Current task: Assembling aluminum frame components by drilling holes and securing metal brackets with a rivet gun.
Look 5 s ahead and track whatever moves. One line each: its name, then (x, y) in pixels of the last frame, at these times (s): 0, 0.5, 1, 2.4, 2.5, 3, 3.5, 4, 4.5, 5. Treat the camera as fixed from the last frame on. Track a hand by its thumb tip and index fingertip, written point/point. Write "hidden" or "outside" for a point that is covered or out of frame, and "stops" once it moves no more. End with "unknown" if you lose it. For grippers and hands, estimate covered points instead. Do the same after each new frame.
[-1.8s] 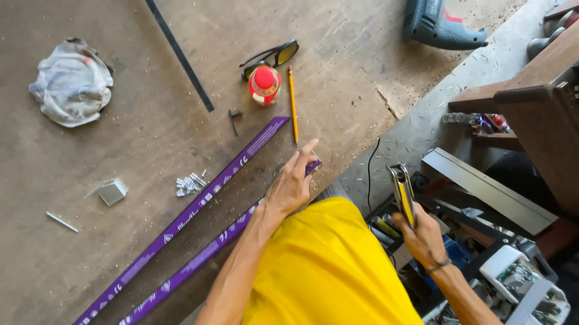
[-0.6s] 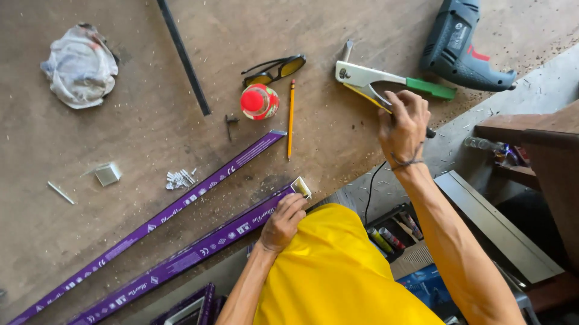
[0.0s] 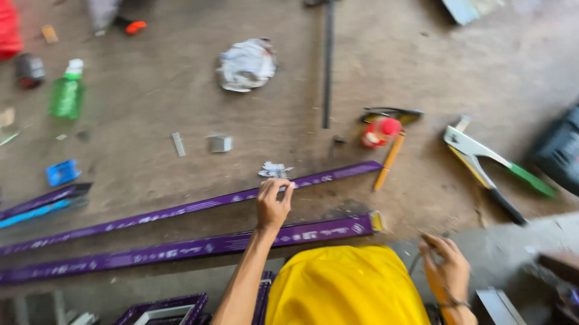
purple aluminum profile with end bracket: (192, 249) (192, 249) (192, 249) (253, 238) (253, 240) (249, 239) (243, 240) (239, 239) (231, 242) (228, 243)
small aluminum angle bracket: (220, 144) (218, 139) (279, 176) (378, 219) (375, 219) (372, 218) (376, 222) stops
left hand: (292, 184)/(290, 186) (222, 134)/(207, 134) (289, 183)/(278, 160) (351, 228)/(369, 203) (352, 228)/(370, 202) (349, 224)/(373, 210) (352, 225)/(372, 215) (348, 226)/(372, 218) (348, 226)/(367, 221) (350, 226)/(367, 222)
right hand: (423, 245)/(422, 236) (412, 249)/(413, 241) (343, 221)/(349, 205) (382, 227)/(385, 236) (378, 228)/(380, 236) (364, 229)/(370, 231) (365, 239)/(375, 235) (365, 234)/(367, 236) (367, 235)/(368, 233) (366, 238)/(366, 229)

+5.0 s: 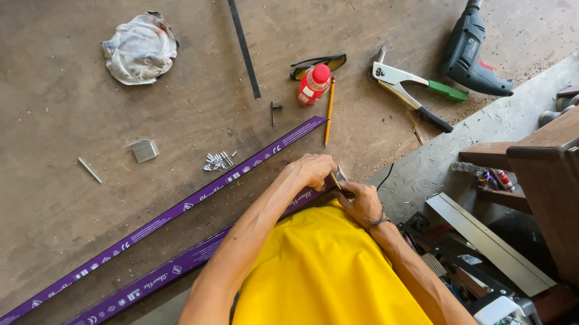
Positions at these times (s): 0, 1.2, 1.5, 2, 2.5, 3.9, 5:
purple aluminum profile with end bracket: (201, 255) (215, 245) (207, 249) (206, 249) (201, 251) (208, 248) (198, 254)
yellow pencil: (329, 112) (329, 112) (329, 112) (329, 112) (329, 112) (363, 197) (343, 188)
right hand: (336, 194)/(333, 186) (343, 189)/(343, 182) (334, 188)/(337, 187) (332, 186)/(335, 192) (335, 193)/(333, 189) (342, 187)/(333, 182) (328, 183)/(323, 180)

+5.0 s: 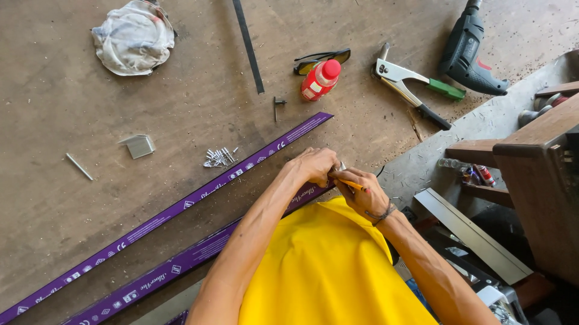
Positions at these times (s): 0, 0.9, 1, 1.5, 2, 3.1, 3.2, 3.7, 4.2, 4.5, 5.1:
purple aluminum profile with end bracket: (201, 253) (202, 253) (202, 253) (207, 249) (206, 249) (200, 254) (201, 253) (203, 253) (216, 243) (211, 247) (211, 248)
yellow pencil: (351, 184) (350, 182) (350, 183) (349, 180) (362, 193) (354, 192) (356, 190) (357, 191) (357, 180) (354, 180) (350, 181)
right hand: (335, 180)/(330, 176) (336, 180)/(329, 175) (336, 181)/(328, 176) (334, 179)/(329, 174) (344, 188)/(339, 184) (340, 189)/(335, 184) (342, 188)/(337, 183) (342, 188)/(335, 182) (338, 178)/(334, 174) stops

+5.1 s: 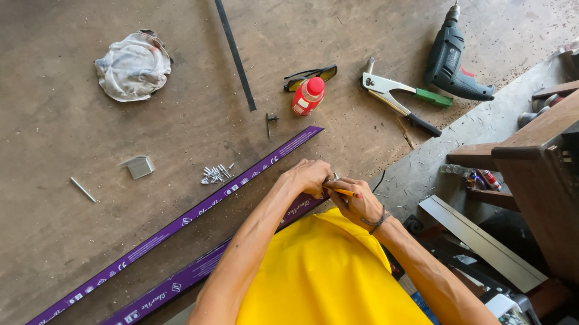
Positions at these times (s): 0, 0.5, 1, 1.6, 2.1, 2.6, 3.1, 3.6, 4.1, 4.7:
purple aluminum profile with end bracket: (210, 264) (212, 262) (221, 258) (216, 260) (213, 262) (204, 267) (191, 277) (202, 268) (200, 271) (211, 241)
small aluminum angle bracket: (333, 178) (335, 184) (335, 185) (334, 179) (334, 180) (335, 184) (336, 183) (335, 178) (336, 167) (324, 216)
yellow pencil: (342, 191) (359, 205) (349, 204) (346, 193) (352, 195) (353, 204) (349, 206) (327, 184) (338, 183) (340, 204)
left hand: (317, 196)/(326, 191) (316, 197)/(325, 188) (315, 199)/(329, 191) (318, 198)/(327, 189) (318, 197)/(326, 188) (317, 198)/(326, 187) (318, 197)/(327, 187) (315, 197)/(326, 184) (302, 210)/(305, 186) (323, 208)/(335, 207)
right hand: (329, 190)/(324, 185) (341, 202)/(335, 196) (336, 202)/(328, 197) (330, 191)/(324, 187) (336, 195)/(329, 191) (338, 201)/(332, 197) (334, 202)/(328, 196) (332, 195)/(343, 194) (344, 179)/(347, 182) (331, 214)/(333, 207)

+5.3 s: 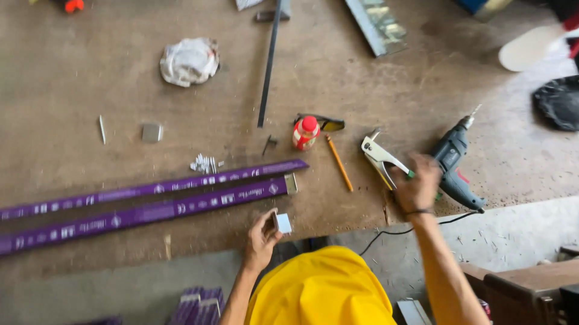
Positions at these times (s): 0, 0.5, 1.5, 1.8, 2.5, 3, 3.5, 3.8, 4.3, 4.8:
small aluminum angle bracket: (283, 223) (296, 228) (310, 228) stops
dark teal electric drill: (450, 158) (447, 152) (397, 302) (380, 279) (362, 273) (361, 274) (359, 270) (355, 258) (358, 261) (353, 277)
left hand: (281, 232)/(276, 211) (301, 242)/(283, 225) (311, 237)/(306, 236) (313, 238)/(312, 230) (310, 232)/(312, 225) (310, 234)/(312, 225) (309, 234)/(309, 228) stops
right hand: (395, 168)/(406, 155) (419, 171)/(463, 138) outside/(398, 278) (368, 305)/(378, 255) (358, 292)/(356, 247) (352, 292)/(351, 246) (351, 286)/(347, 238) (339, 262)/(332, 223) (338, 265)/(330, 222) (330, 281)/(334, 233)

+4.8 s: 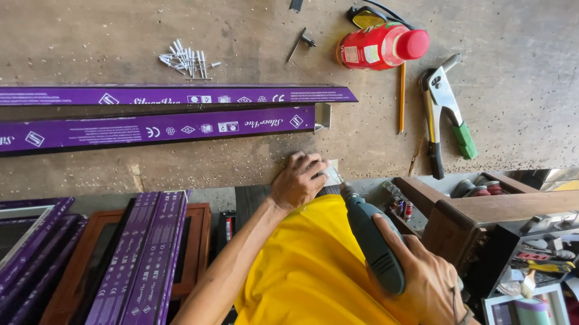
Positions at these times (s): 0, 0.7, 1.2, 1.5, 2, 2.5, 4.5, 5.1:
small aluminum angle bracket: (331, 172) (331, 172) (332, 172) (333, 171) (333, 172) (333, 171) (319, 142) (329, 171)
dark teal electric drill: (374, 241) (379, 208) (378, 225) (378, 224) (379, 228) (381, 226) (378, 223) (389, 246)
left hand: (325, 180)/(326, 177) (326, 177)/(327, 175) (326, 177)/(326, 174) (326, 176)/(327, 175) (325, 177)/(326, 176) (326, 176)/(327, 175) (333, 148)/(346, 143) (319, 182)/(322, 176)
right hand: (370, 268)/(379, 209) (383, 231)/(369, 179) (379, 256)/(362, 196) (382, 258)/(362, 203) (387, 257)/(364, 204) (388, 249)/(362, 202) (412, 263)/(416, 224) (385, 272)/(400, 228)

